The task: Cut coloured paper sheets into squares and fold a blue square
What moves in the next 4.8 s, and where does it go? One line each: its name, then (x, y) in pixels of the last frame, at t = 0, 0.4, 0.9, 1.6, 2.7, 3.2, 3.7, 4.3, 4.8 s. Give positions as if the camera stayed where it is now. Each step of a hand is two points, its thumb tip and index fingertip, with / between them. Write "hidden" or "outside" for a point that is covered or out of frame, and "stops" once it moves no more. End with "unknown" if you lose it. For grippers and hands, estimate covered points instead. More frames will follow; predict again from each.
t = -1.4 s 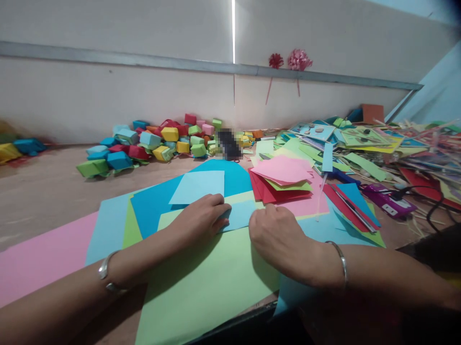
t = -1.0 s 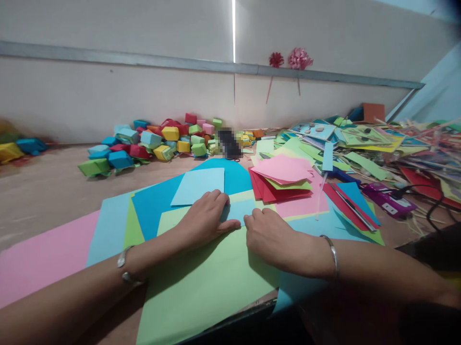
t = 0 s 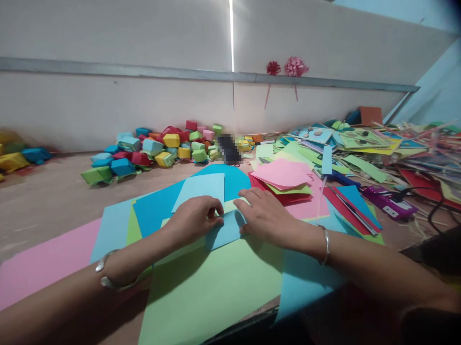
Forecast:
light blue creased paper square: (228, 228) (249, 161) (236, 214) (238, 217) (233, 218) (227, 213) (226, 212) (233, 181) (229, 187)
left hand: (222, 218)/(220, 217) (206, 185)/(208, 176) (224, 211)/(227, 189) (221, 199)/(219, 185) (202, 205)/(212, 211) (223, 201)/(211, 177) (220, 199)/(213, 194) (225, 199)/(217, 203) (218, 193)/(202, 183)
right hand: (243, 221)/(238, 208) (269, 164)/(259, 164) (243, 203)/(236, 193) (250, 186)/(239, 177) (246, 204)/(240, 212) (245, 206)/(240, 212) (238, 215)/(234, 212) (246, 186)/(252, 190) (240, 193)/(249, 198)

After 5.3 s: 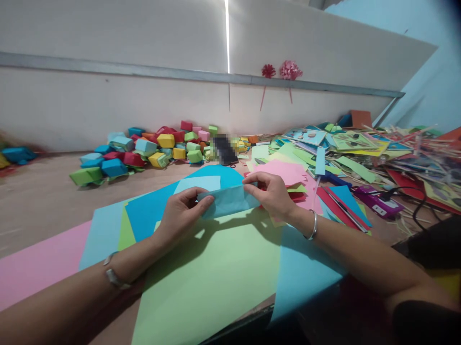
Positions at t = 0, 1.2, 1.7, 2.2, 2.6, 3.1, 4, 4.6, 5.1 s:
light blue creased paper square: (229, 200) (229, 231) (227, 229) (231, 227) (233, 227) (226, 231) (234, 225) (228, 229) (237, 225)
left hand: (216, 197)/(210, 201) (208, 220)/(205, 229) (207, 219)/(205, 229) (212, 224)/(223, 230) (223, 223)/(226, 230) (223, 222)/(221, 234) (230, 223)/(223, 232) (208, 249)/(225, 219) (223, 228)/(228, 232)
right hand: (243, 186)/(243, 183) (243, 215)/(249, 218) (244, 210)/(246, 216) (241, 210)/(244, 214) (241, 207)/(240, 213) (237, 237)/(242, 242) (256, 241)/(254, 248) (253, 249)/(258, 255) (254, 250)/(258, 255)

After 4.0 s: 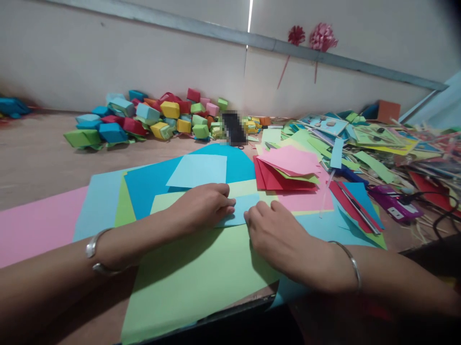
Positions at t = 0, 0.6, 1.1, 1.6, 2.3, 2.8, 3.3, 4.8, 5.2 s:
light blue creased paper square: (239, 210) (232, 213) (243, 210) (228, 215) (225, 199) (220, 214) stops
left hand: (234, 207)/(226, 215) (209, 230)/(229, 202) (227, 211)/(232, 216) (189, 246)/(186, 255) (198, 204)/(211, 197) (199, 242)/(214, 240) (211, 246)/(212, 257) (215, 254)/(217, 252) (216, 251)/(221, 250)
right hand: (261, 229)/(258, 236) (256, 236)/(261, 243) (257, 237)/(261, 242) (256, 239)/(260, 245) (252, 206)/(244, 217) (239, 218)/(238, 222) (241, 232)/(248, 241) (234, 229)/(250, 232) (234, 231)/(250, 230)

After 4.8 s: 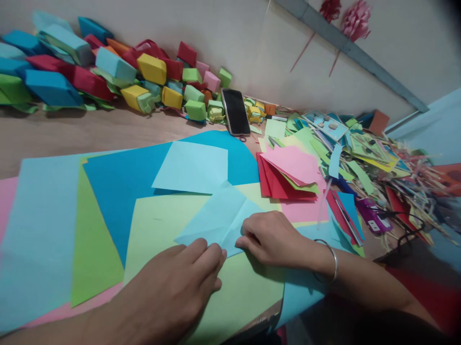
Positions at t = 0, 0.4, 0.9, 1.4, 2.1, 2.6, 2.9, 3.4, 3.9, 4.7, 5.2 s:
left hand: (216, 272)/(217, 268) (218, 269)/(220, 264) (222, 282)/(236, 253) (203, 295)/(202, 283) (226, 294)/(233, 257) (202, 308)/(220, 271) (203, 302)/(226, 267) (213, 311)/(226, 272) (214, 316)/(223, 270) (220, 299)/(232, 253) (219, 299)/(231, 254)
right hand: (236, 242)/(251, 244) (235, 243)/(251, 240) (247, 248)/(261, 239) (251, 250)/(266, 237) (261, 218)/(258, 217) (258, 236)/(251, 241) (257, 248)/(256, 252) (230, 234)/(245, 228) (227, 232)/(245, 227) (228, 232)/(245, 227) (255, 223)/(265, 221)

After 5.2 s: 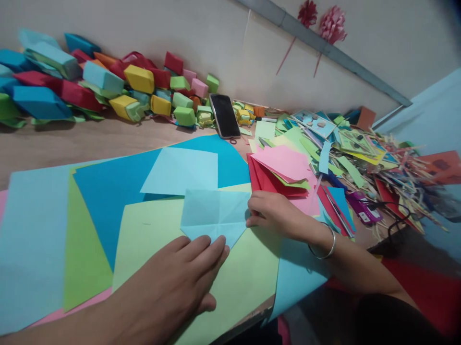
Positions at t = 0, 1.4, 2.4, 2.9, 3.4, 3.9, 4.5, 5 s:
light blue creased paper square: (218, 218) (215, 218) (215, 219) (215, 219) (216, 218) (217, 217) (230, 226) (228, 224)
left hand: (215, 298)/(226, 254) (214, 298)/(232, 255) (216, 294)/(228, 257) (208, 293)/(224, 264) unknown
right hand: (247, 221)/(257, 219) (231, 238)/(253, 237) (239, 226)/(258, 232) (233, 235)/(254, 238) (258, 193)/(243, 186) (252, 218)/(231, 220) (242, 259)/(247, 251) (235, 238)/(251, 233)

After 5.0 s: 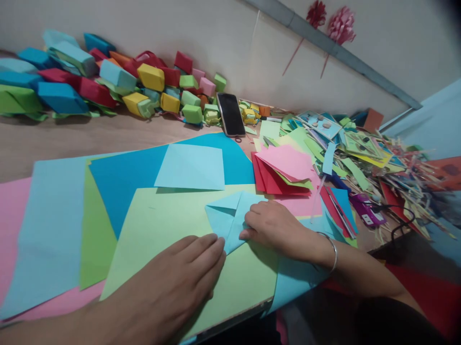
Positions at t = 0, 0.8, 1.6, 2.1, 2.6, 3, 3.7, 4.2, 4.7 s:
light blue creased paper square: (231, 218) (232, 217) (234, 216) (235, 215) (234, 215) (227, 215) (221, 213) (229, 216) (223, 213)
left hand: (212, 277)/(229, 261) (217, 267)/(233, 258) (220, 268)/(235, 255) (228, 274)/(236, 258) (214, 272)/(234, 257) (209, 260)/(226, 256) (199, 247)/(213, 243) (209, 257)/(223, 241) (203, 275)/(222, 255)
right hand: (237, 233)/(253, 229) (238, 231)/(250, 230) (252, 224)/(263, 222) (258, 230)/(269, 221) (257, 231)/(268, 221) (252, 234)/(266, 226) (252, 212)/(244, 216) (246, 234)/(247, 233) (227, 225)/(242, 218)

